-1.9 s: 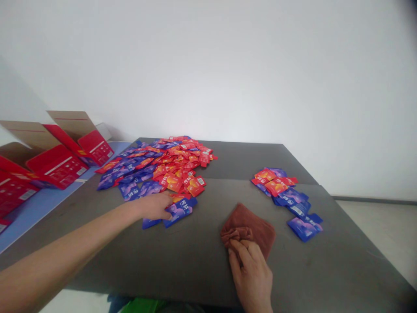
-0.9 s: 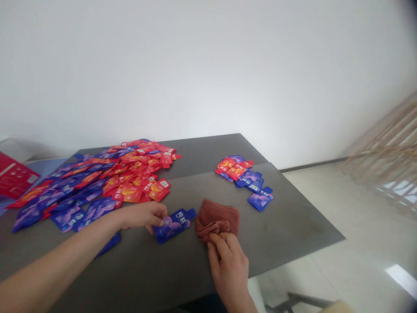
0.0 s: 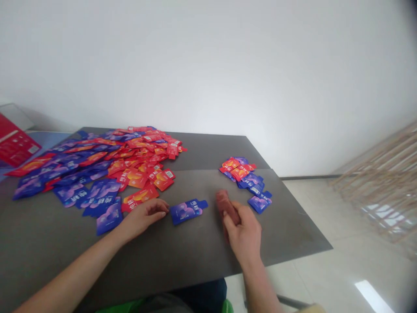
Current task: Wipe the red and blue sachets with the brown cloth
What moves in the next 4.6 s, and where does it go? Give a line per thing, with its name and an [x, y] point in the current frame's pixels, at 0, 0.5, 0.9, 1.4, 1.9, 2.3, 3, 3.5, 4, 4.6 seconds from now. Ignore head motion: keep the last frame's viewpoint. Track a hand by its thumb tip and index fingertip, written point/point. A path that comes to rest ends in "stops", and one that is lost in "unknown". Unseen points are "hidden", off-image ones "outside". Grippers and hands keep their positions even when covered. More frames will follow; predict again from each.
brown cloth: [226, 207] [204, 204] [204, 198] [205, 207] [219, 202] [202, 207] [233, 212] stops
blue sachet: [188, 210] [177, 216] [184, 211] [179, 217] [188, 211] [188, 210] [189, 209] [189, 209] [191, 204] [188, 198]
left hand: [166, 214]/[167, 214] [174, 220]/[176, 215] [177, 220]/[178, 215] [176, 220]/[176, 217] [176, 221]/[176, 218] [175, 221]/[176, 219] [172, 223]/[175, 218] [178, 225]/[179, 215] [175, 210]/[182, 206] [179, 204]/[176, 204]
right hand: [225, 213]/[224, 203] [185, 215]/[183, 210] [195, 204]/[193, 201] [194, 206]/[192, 206] [200, 203]/[198, 202] [184, 215]/[183, 213] [220, 217]/[218, 210] stops

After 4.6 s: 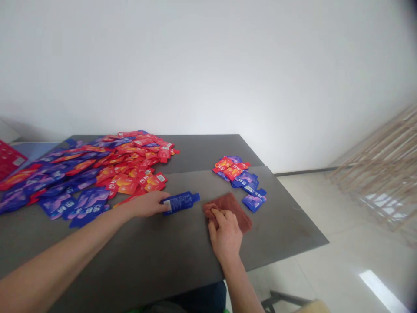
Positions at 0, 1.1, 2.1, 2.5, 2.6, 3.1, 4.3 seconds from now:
brown cloth: [228, 213] [189, 216] [205, 201] [202, 199] [201, 200] [190, 201] [215, 224]
blue sachet: [180, 203] [161, 235] [169, 222] [168, 222] [169, 224] [167, 226] [169, 219]
left hand: [172, 209]/[169, 210] [157, 237]/[157, 233] [158, 237]/[159, 230] [159, 236]/[159, 231] [159, 236]/[159, 230] [158, 237]/[159, 231] [156, 235]/[159, 227]
right hand: [215, 220]/[212, 211] [164, 223]/[165, 221] [183, 203]/[183, 201] [182, 207]/[182, 206] [180, 206]/[180, 205] [174, 211]/[175, 209] [201, 240]/[196, 233]

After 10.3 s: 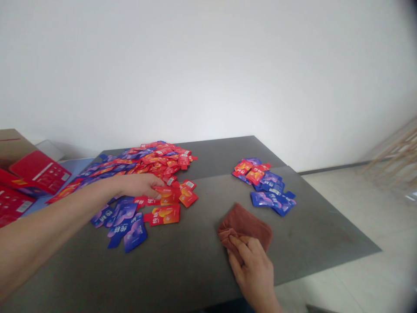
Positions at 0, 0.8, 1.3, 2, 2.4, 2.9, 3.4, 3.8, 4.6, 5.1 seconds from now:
brown cloth: [245, 230] [254, 225] [221, 234] [241, 222] [237, 218] [231, 235] [240, 229] [240, 227] [258, 223] [258, 223]
red sachet: [166, 192] [201, 241] [191, 253] [207, 230] [207, 228] [199, 247] [202, 241] stops
left hand: [159, 199]/[157, 198] [190, 232]/[191, 228] [187, 259]/[189, 253] [187, 257]/[190, 254] stops
right hand: [232, 250]/[229, 239] [241, 234]/[240, 224] [198, 253]/[195, 241] [219, 228]/[217, 226] [221, 217]/[220, 213] [210, 234]/[213, 231] [218, 231]/[217, 231] [219, 233]/[218, 232] [242, 224]/[241, 219] [241, 226]/[240, 219]

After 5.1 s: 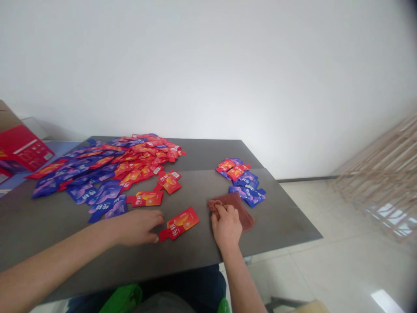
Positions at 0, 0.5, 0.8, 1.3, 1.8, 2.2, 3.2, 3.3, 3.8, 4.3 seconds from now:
brown cloth: [231, 211] [231, 211] [232, 211] [231, 212] [198, 202] [199, 214] [212, 206] [213, 208] [205, 202] [202, 202]
red sachet: [181, 223] [185, 222] [188, 221] [182, 205] [176, 214] [173, 221] [181, 219] [182, 219] [180, 219] [178, 220]
right hand: [216, 213]/[216, 207] [216, 213]/[216, 208] [216, 213]/[216, 207] [216, 213]/[216, 207] [186, 200]/[186, 196] [187, 208]/[188, 205] [193, 208]/[191, 207] [195, 206]/[193, 204] [192, 207]/[190, 204] [188, 205]/[188, 204]

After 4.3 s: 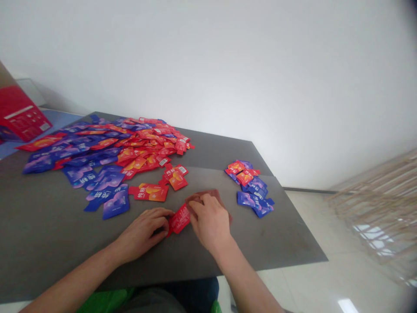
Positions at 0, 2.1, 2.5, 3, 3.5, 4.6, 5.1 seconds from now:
brown cloth: [209, 206] [228, 231] [228, 231] [231, 240] [233, 236] [229, 233] [229, 235]
red sachet: [180, 220] [180, 230] [180, 229] [188, 217] [189, 215] [252, 190] [252, 190]
left hand: [166, 232]/[167, 236] [164, 244]/[177, 225] [169, 240]/[179, 223] [182, 215]/[181, 218] [188, 211]/[181, 213] [221, 159]/[216, 161] [119, 167]/[117, 169]
right hand: [195, 207]/[194, 206] [213, 246]/[207, 242] [213, 246]/[208, 240] [225, 241]/[221, 233] [224, 245]/[220, 236] [218, 253]/[216, 240] [220, 249]/[218, 242]

